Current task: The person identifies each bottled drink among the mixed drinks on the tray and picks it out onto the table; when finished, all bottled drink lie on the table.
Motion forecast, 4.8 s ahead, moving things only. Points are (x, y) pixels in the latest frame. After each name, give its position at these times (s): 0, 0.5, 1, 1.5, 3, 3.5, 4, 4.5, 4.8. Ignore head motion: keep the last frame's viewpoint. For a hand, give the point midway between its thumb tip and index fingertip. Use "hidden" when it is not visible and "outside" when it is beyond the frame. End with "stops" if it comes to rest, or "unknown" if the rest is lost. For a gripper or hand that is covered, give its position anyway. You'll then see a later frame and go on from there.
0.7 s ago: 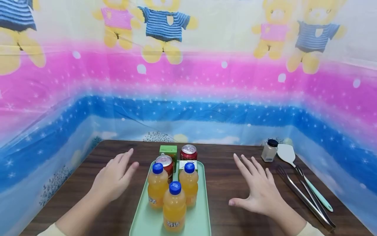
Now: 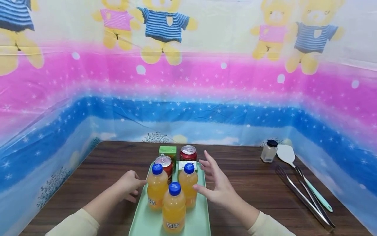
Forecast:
orange soda bottle with blue cap: (188, 185) (188, 185) (188, 184) (188, 184) (192, 179) (199, 167) (205, 163) (213, 159) (216, 156)
left hand: (142, 179) (144, 184) (142, 187) stops
right hand: (196, 165) (186, 170) (182, 174) (182, 174) (188, 168) (196, 158) (202, 153) (210, 149) (213, 147)

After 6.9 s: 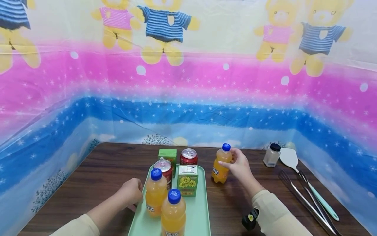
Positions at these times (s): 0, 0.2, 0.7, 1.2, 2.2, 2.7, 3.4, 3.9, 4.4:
right hand: (219, 154) (219, 154) (219, 154) (223, 154) (227, 162) (217, 166) (195, 182) (184, 190) (174, 197)

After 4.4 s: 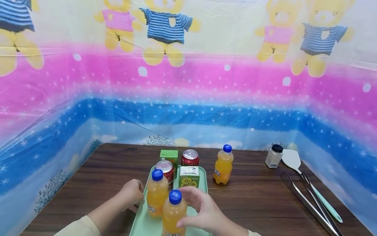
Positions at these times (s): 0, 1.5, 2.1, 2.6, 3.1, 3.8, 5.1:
orange soda bottle with blue cap: (175, 216) (174, 216) (184, 221) (199, 217) (210, 201) (223, 190) (228, 189)
right hand: (175, 197) (171, 200) (181, 203) (195, 199) (207, 186) (219, 177) (224, 175)

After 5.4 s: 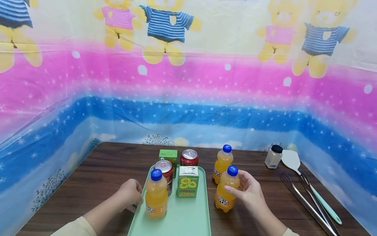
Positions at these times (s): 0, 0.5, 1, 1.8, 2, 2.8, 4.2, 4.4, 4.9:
right hand: (223, 175) (226, 175) (237, 177) (232, 183) (224, 187) (204, 194) (174, 182) (170, 182) (162, 182)

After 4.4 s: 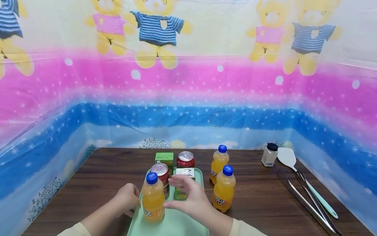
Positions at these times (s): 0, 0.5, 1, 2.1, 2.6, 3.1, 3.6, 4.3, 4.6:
orange soda bottle with blue cap: (153, 198) (153, 198) (153, 198) (154, 205) (156, 215) (162, 222) (177, 221) (200, 217) (209, 215)
right hand: (166, 184) (158, 185) (151, 185) (150, 190) (153, 199) (162, 207) (175, 206) (196, 202) (205, 200)

